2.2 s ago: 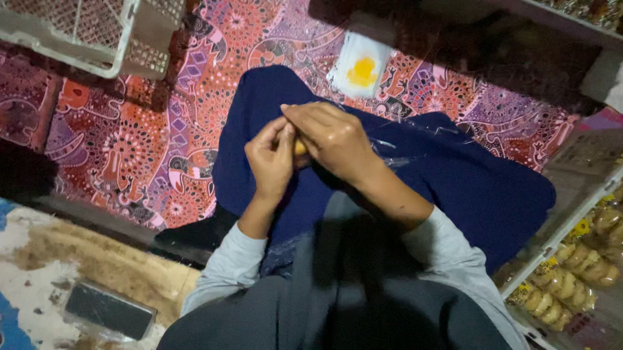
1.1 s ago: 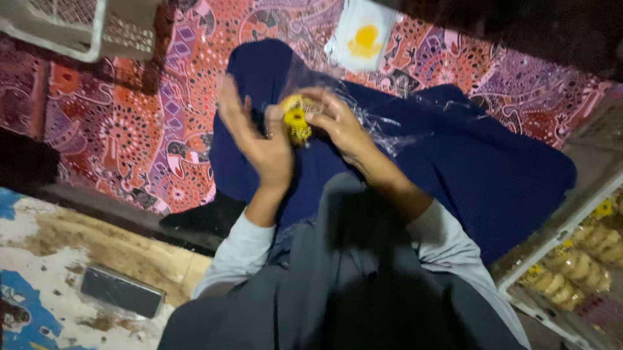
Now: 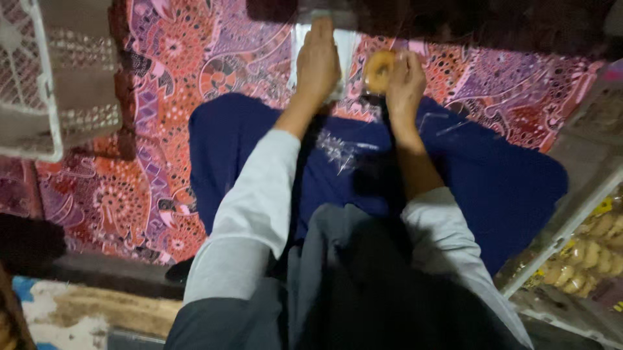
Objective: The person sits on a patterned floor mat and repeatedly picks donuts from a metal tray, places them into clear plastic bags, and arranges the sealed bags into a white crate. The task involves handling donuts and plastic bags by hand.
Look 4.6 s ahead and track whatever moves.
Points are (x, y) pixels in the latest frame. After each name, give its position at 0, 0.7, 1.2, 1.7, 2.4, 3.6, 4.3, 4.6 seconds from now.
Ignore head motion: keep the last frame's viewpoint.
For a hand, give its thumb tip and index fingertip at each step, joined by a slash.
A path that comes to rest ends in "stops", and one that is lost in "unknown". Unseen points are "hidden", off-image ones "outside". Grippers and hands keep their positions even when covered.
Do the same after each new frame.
golden donut with sprinkles: (381, 71) (389, 90) stops
clear plastic bag with yellow logo: (379, 76) (384, 86) (387, 94) stops
pale donut with chocolate sprinkles: hidden hidden hidden outside (297, 50) (270, 187) (253, 176) (252, 166)
clear plastic bag with yellow logo: (323, 56) (332, 42) (304, 18) (267, 23) (287, 40) (269, 178) (249, 165) (246, 154)
left hand: (329, 49)/(330, 25) (313, 29)/outside (304, 24)/outside (222, 4)/outside (335, 102)/(288, 72) (247, 174)/(249, 165) (214, 158)/(223, 154) (219, 161)/(225, 169)
right hand: (397, 58)/(393, 59) (351, 46)/(360, 18) (325, 76)/(323, 60) outside (307, 79)/(320, 22) (280, 141)/(268, 123) (258, 150)/(254, 150) (270, 139)/(281, 147)

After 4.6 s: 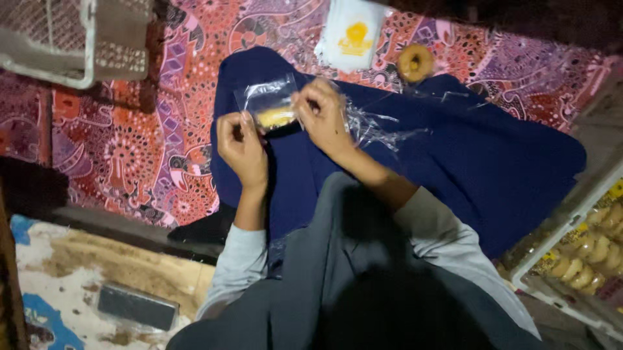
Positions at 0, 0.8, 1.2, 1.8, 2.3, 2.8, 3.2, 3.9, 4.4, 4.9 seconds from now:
golden donut with sprinkles: (415, 63) (432, 51) (441, 44) outside hidden hidden hidden hidden hidden hidden
clear plastic bag with yellow logo: (415, 66) (432, 52) (440, 44) outside hidden hidden hidden hidden hidden hidden
pale donut with chocolate sprinkles: (275, 118) (397, 50) (430, 32) outside hidden hidden hidden hidden hidden hidden
clear plastic bag with yellow logo: (271, 105) (396, 54) (430, 32) outside hidden hidden hidden hidden hidden hidden
golden donut with sprinkles: outside outside outside outside outside outside outside outside outside (288, 9)
clear plastic bag with yellow logo: hidden hidden hidden (332, 14) (394, 43) outside (375, 34) outside outside outside
left hand: (245, 107)/(249, 117) (397, 55)/(395, 42) (427, 75)/(459, 33) (340, 1)/outside (400, 52)/(399, 1) (381, 36)/(389, 18) (376, 29)/(373, 20) outside outside outside
right hand: (295, 92)/(305, 102) (418, 32)/(416, 31) (463, 31)/(436, 30) outside (416, 22)/(419, 2) (400, 38)/(404, 7) (394, 39)/(392, 19) (367, 26)/outside outside (299, 37)/outside

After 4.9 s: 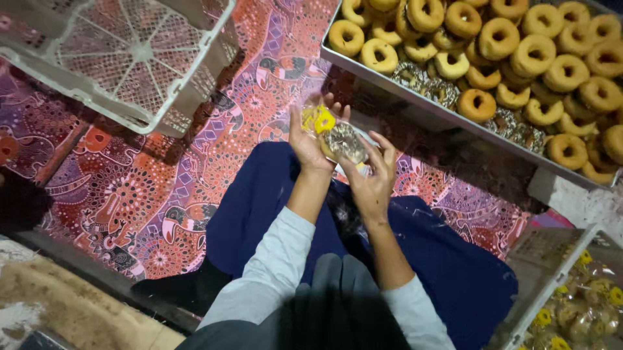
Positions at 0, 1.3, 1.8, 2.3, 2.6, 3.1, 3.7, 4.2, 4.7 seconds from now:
golden donut with sprinkles: (342, 143) hidden (283, 225) (281, 239) (284, 236) (298, 207) (388, 195) (393, 197) (393, 197)
clear plastic bag with yellow logo: (323, 124) hidden (290, 220) (287, 228) (286, 229) (294, 204) (388, 196) (392, 200) (392, 200)
clear plastic bag with yellow logo: hidden hidden hidden hidden hidden hidden (358, 167) (363, 158) (372, 156)
left hand: (292, 111)/(314, 97) (298, 211)/(302, 204) (273, 205)/(271, 190) (271, 216)/(263, 211) (270, 206)/(275, 216) (271, 207)/(270, 216) (359, 161)/(365, 146) (363, 165)/(369, 152) (377, 153)/(373, 128)
right hand: (342, 160)/(360, 137) (311, 201)/(305, 180) (310, 221)/(305, 206) (324, 214)/(319, 217) (306, 220)/(305, 218) (318, 209)/(321, 209) (396, 187)/(402, 185) (386, 150)/(386, 157) (384, 152)/(384, 145)

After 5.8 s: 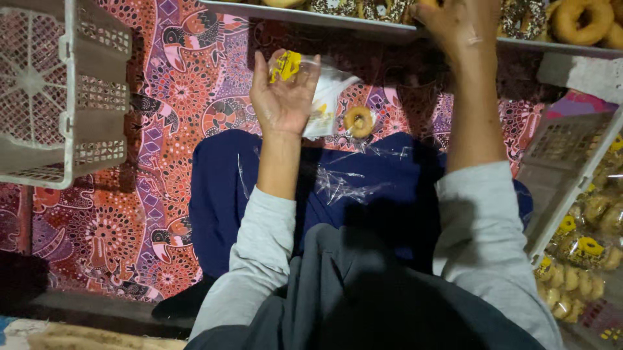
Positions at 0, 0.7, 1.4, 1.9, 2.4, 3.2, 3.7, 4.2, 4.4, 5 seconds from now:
golden donut with sprinkles: (359, 122) (359, 122) (359, 122) (359, 122) (359, 122) (359, 122) hidden hidden hidden (438, 172)
clear plastic bag with yellow logo: (359, 124) (359, 124) (359, 124) (359, 124) (359, 124) (359, 124) hidden hidden hidden (437, 171)
orange-brown donut with sprinkles: (428, 6) (333, 98) (290, 181) (255, 216) (251, 202) (253, 191) (351, 125) (353, 115) (352, 119) (438, 166)
clear plastic bag with yellow logo: (292, 73) (314, 71) (263, 167) (258, 203) (250, 185) (250, 188) (351, 129) (353, 120) (354, 123) (437, 166)
left hand: (257, 56)/(279, 54) (304, 82)/(325, 56) (282, 189)/(280, 177) (242, 188)/(246, 179) (236, 198)/(238, 184) (227, 197)/(231, 203) (323, 136)/(318, 138) (347, 121)/(353, 116) (344, 124)/(354, 116) (410, 194)/(440, 175)
right hand: (416, 7)/(439, 4) (332, 118)/(345, 70) (294, 175)/(285, 151) (252, 205)/(241, 194) (285, 193)/(281, 160) (279, 182)/(282, 183) (360, 126)/(360, 121) (380, 110)/(375, 106) (399, 106)/(395, 100) (462, 156)/(433, 144)

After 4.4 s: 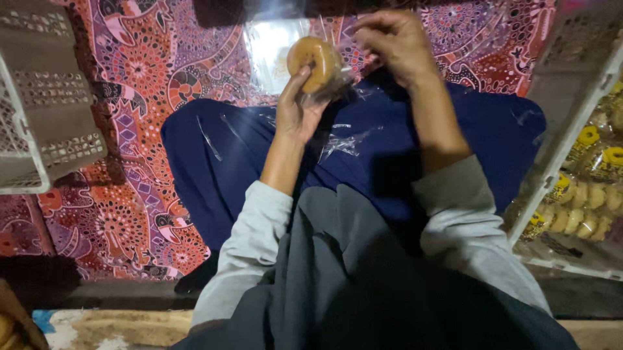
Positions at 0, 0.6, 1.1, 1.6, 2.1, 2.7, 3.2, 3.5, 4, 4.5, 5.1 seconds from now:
golden donut with sprinkles: hidden (444, 113) outside hidden hidden hidden hidden hidden hidden hidden hidden
clear plastic bag with yellow logo: hidden (444, 113) outside hidden hidden hidden hidden hidden hidden hidden hidden
orange-brown donut with sprinkles: (312, 63) (414, 98) outside outside hidden hidden hidden hidden hidden hidden hidden
clear plastic bag with yellow logo: (316, 68) (414, 98) outside outside hidden hidden hidden hidden hidden hidden hidden
pale donut with chocolate sprinkles: hidden hidden hidden hidden hidden outside outside outside outside outside (181, 116)
clear plastic bag with yellow logo: hidden hidden (276, 55) (278, 66) (287, 71) (370, 97) (311, 51) (240, 60) (170, 56) (171, 58) (199, 78)
left hand: (304, 71)/(316, 58) (388, 136)/(415, 108) (260, 47)/(253, 34) (271, 54)/(258, 57) (271, 61)/(268, 60) (352, 104)/(355, 94) (312, 97)/(309, 84) (224, 71)/(198, 44) (130, 63)/(144, 41) (135, 63)/(150, 41) (167, 87)/(181, 37)
right hand: (363, 35)/(358, 28) (441, 79)/(408, 72) outside (620, 187)/outside outside (374, 77)/(384, 52) (318, 93)/(309, 64) (271, 103)/(256, 80) outside unknown

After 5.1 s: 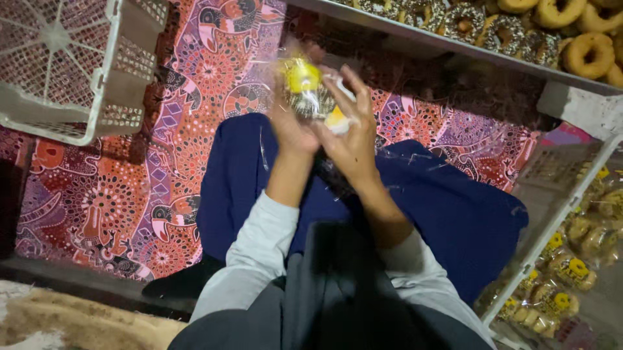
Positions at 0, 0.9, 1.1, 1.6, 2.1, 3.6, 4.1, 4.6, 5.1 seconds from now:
pale donut with chocolate sprinkles: (310, 97) (283, 174) (283, 179) (282, 176) (271, 172) (381, 138) (392, 138) stops
clear plastic bag with yellow logo: (303, 82) (287, 159) (285, 165) (286, 162) (272, 161) (381, 138) (392, 138) stops
clear plastic bag with yellow logo: hidden hidden hidden hidden hidden (346, 99) (350, 95) (284, 55) (222, 55)
left hand: (277, 78)/(300, 51) (267, 156)/(273, 152) (266, 158)/(269, 149) (262, 157)/(264, 151) (231, 158)/(254, 149) (342, 93)/(345, 81) (331, 74)/(326, 54) (275, 55)/(258, 34) (194, 50)/(211, 41)
right hand: (312, 124)/(334, 76) (290, 161)/(293, 159) (282, 166)/(279, 156) (322, 127)/(319, 107) (290, 168)/(280, 158) (395, 107)/(405, 98) (367, 86)/(372, 67) (304, 93)/(299, 76) unknown

